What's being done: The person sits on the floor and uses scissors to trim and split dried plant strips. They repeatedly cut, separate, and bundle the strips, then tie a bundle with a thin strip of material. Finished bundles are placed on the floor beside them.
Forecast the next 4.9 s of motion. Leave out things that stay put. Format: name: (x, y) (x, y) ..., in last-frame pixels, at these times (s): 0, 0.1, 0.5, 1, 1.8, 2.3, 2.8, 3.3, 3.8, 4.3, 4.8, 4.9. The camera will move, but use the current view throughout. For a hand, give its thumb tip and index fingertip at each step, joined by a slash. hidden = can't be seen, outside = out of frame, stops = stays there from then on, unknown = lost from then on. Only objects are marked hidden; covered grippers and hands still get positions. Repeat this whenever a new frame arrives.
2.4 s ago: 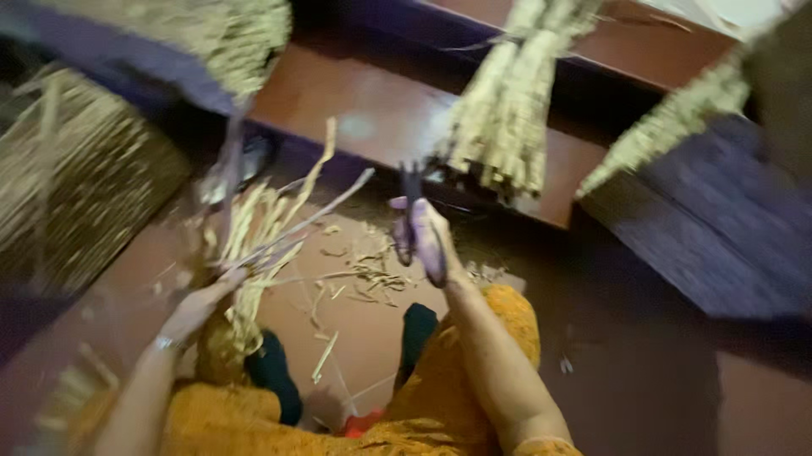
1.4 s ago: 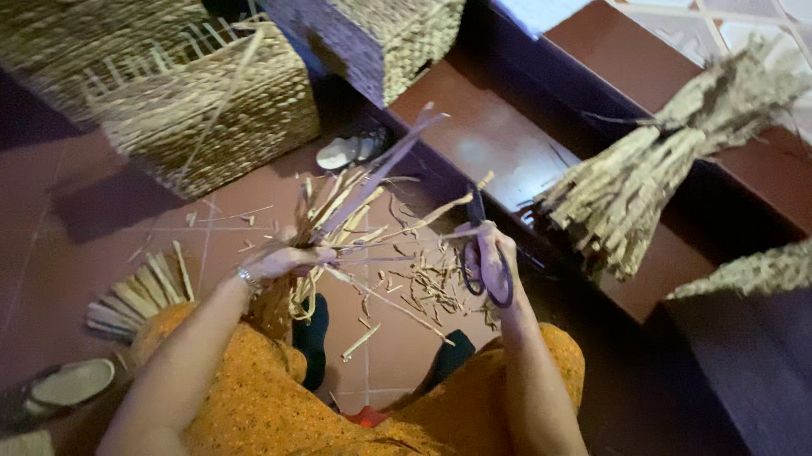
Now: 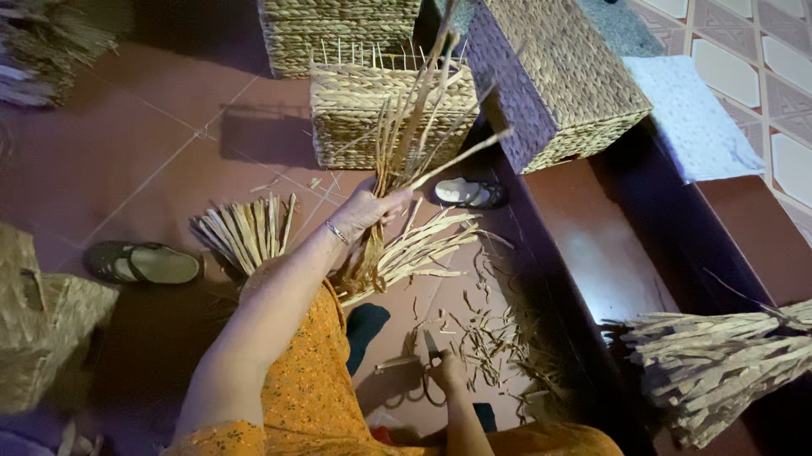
black scissors: (431, 365) (437, 356) (467, 283) (530, 309) (525, 317) (533, 324) (551, 325) (519, 325) (522, 316) (517, 309) (534, 323) (524, 329)
bundle of dried plant strips: (384, 196) (384, 195) (406, 208) (425, 224) (469, 264) (488, 293) (478, 278) (476, 276) (483, 280) (478, 277) (470, 267) (467, 263)
left hand: (411, 193)/(407, 195) (406, 188)/(400, 188) (431, 204)/(426, 214) (459, 223)/(451, 232) (481, 271)/(484, 280) (503, 309)/(495, 309) (493, 283)/(494, 293) (495, 277)/(491, 298) (496, 280)/(497, 299) (499, 280)/(478, 307) (492, 270)/(471, 294) (492, 268)/(469, 289)
right hand: (422, 362)/(432, 346) (418, 342)/(434, 331) (484, 265)/(461, 260) (537, 292)/(540, 284) (515, 300)/(530, 291) (519, 307)/(545, 295) (540, 306)/(563, 301) (512, 302)/(530, 297) (506, 299)/(529, 299) (496, 294)/(516, 292) (541, 301)/(537, 292) (530, 300)/(525, 292)

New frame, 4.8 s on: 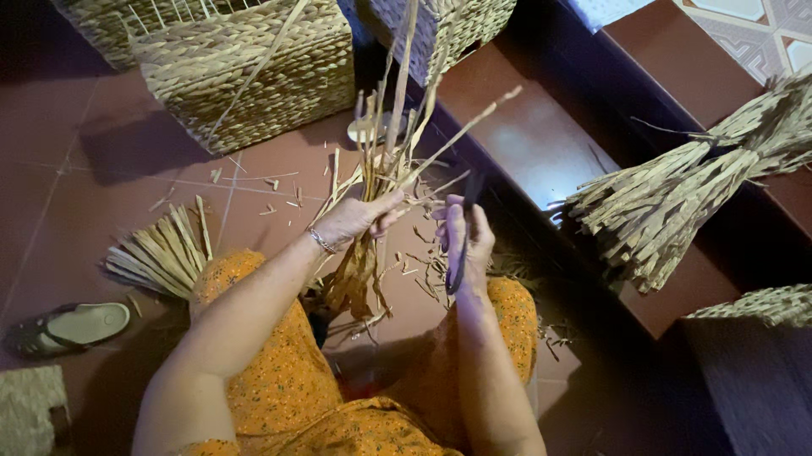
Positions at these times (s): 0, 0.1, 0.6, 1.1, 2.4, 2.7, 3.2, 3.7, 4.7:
black scissors: (462, 231) (456, 239) (450, 238) (451, 241) (408, 314) (416, 322) stops
bundle of dried plant strips: (377, 200) (372, 198) (366, 196) (368, 199) (259, 160) (365, 164) (501, 211) (465, 244) outside
left hand: (400, 195)/(389, 227) (398, 193)/(384, 223) (394, 192)/(386, 201) (393, 196)/(392, 201) (268, 123)/(277, 156) (387, 157)/(387, 172) (437, 272)/(462, 180) (433, 241)/(437, 237) (423, 251)/(444, 222)
right hand: (454, 207)/(451, 200) (446, 210)/(442, 204) (442, 214)/(431, 214) (451, 214)/(433, 229) (401, 266)/(419, 260) (338, 254)/(392, 187) (492, 192)/(482, 194) (495, 289)/(482, 279) outside

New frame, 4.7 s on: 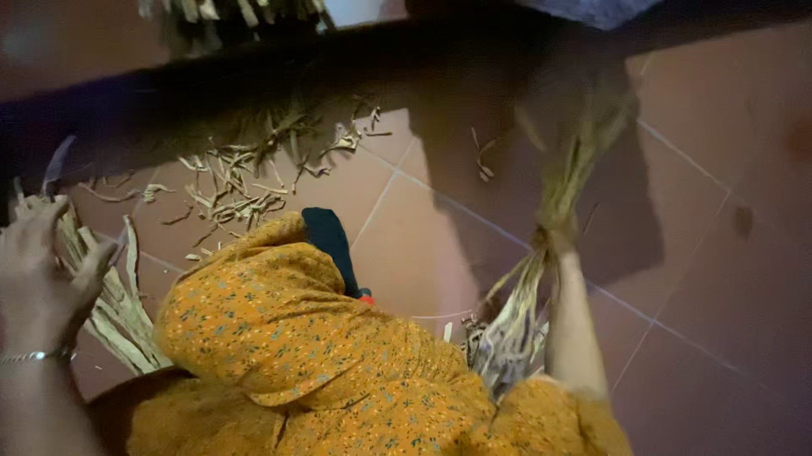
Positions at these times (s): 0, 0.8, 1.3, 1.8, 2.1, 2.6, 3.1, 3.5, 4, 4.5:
bundle of dried plant strips: (553, 228) (279, 218) (360, 158) (307, 152) (358, 129) (401, 142) (261, 184) stops
bundle of dried plant strips: (114, 310) (114, 310) (114, 310) (114, 310) (114, 310) (114, 310) (114, 310) (156, 333) (168, 318) outside
pile of short plant clippings: (247, 171) (164, 201) (132, 230) stops
left hand: (113, 252)/(60, 217) (103, 307)/(58, 278) (110, 318)/(75, 289) (54, 351)/(18, 332) (77, 366)/(48, 346) (90, 392)/(66, 375) (103, 352)/(85, 349) (178, 335)/(127, 356) (170, 333)/(163, 335) outside
right hand: (536, 210)/(543, 209) (243, 208)/(257, 207) (333, 128)/(343, 109) (291, 155)/(264, 132) (349, 126)/(311, 106) (390, 159)/(376, 116) (220, 90)/(194, 63) (141, 268)/(112, 256) (179, 231)/(159, 216) (126, 230)/(121, 208)

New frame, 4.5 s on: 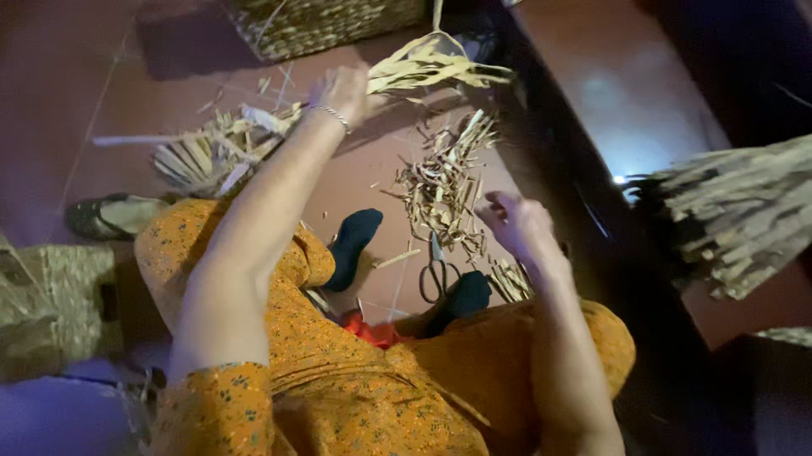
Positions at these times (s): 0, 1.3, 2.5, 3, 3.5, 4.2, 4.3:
bundle of dried plant strips: (332, 99) (378, 201) (378, 205) (378, 202) (372, 194) (370, 191) (370, 186)
left hand: (389, 101)/(364, 83) (308, 256)/(301, 200) (358, 182)/(359, 179) (392, 195)/(380, 161) (380, 181)/(366, 145) (369, 177)/(374, 158) (366, 172)/(368, 151)
right hand: (476, 211)/(484, 198) (370, 186)/(358, 180) (387, 190)/(402, 167) (372, 201)/(387, 182) (376, 198)/(379, 184) (373, 195)/(376, 186) (373, 191)/(377, 185)

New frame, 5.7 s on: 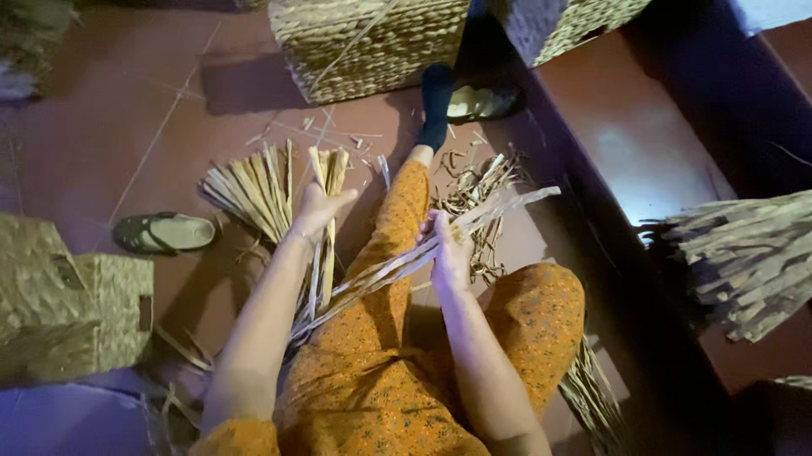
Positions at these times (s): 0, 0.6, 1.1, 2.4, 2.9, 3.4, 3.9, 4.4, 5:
bundle of dried plant strips: (368, 260) (408, 271) (424, 274) (401, 243) (401, 251) (384, 236) (386, 242) (381, 243) (394, 264)
left hand: (359, 189)/(348, 182) (388, 179)/(366, 175) (383, 185)/(377, 184) (398, 241)/(396, 224) (398, 264)/(395, 243) (396, 228)/(396, 213) (411, 231)/(416, 213) (403, 253)/(410, 215) (424, 274)/(435, 256)
right hand: (441, 214)/(430, 216) (442, 229)/(428, 233) (454, 224)/(435, 235) (448, 216)/(440, 207) (443, 214)/(432, 220) (411, 228)/(406, 232) (394, 249)/(392, 247) (434, 244)/(440, 225) (470, 228)/(465, 188)

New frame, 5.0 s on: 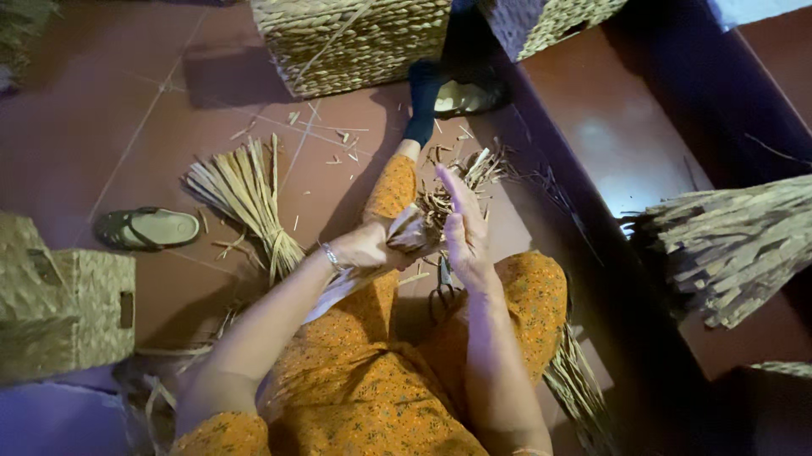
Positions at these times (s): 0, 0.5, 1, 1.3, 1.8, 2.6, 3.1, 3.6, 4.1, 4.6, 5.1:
bundle of dried plant strips: (378, 253) (364, 247) (369, 196) (415, 210) (451, 194) (432, 193) (549, 207) (542, 220) (450, 233) (402, 215) (342, 170)
knotted dried plant strip: hidden (202, 315) (160, 288) (196, 277) (209, 246) (192, 175) (198, 213) (213, 235) (213, 235) (213, 235) hidden
left hand: (409, 265)/(420, 247) (435, 247)/(427, 232) (454, 184)/(459, 154) (524, 205)/(536, 156) (426, 237)/(415, 205) (235, 151)/(241, 148) (215, 201)/(219, 206) (370, 257)/(376, 263) (368, 154)/(387, 159) (302, 125)/(317, 129) (201, 54)/(240, 71)
right hand: (452, 216)/(447, 176) (431, 200)/(416, 170) (391, 225)/(399, 186) (424, 197)/(422, 186) (505, 172)/(483, 171) (574, 190)/(558, 197) (657, 227)/(636, 221) (625, 230)/(607, 222) (531, 240)/(515, 242) (489, 239)/(467, 233) (435, 235)/(416, 230)

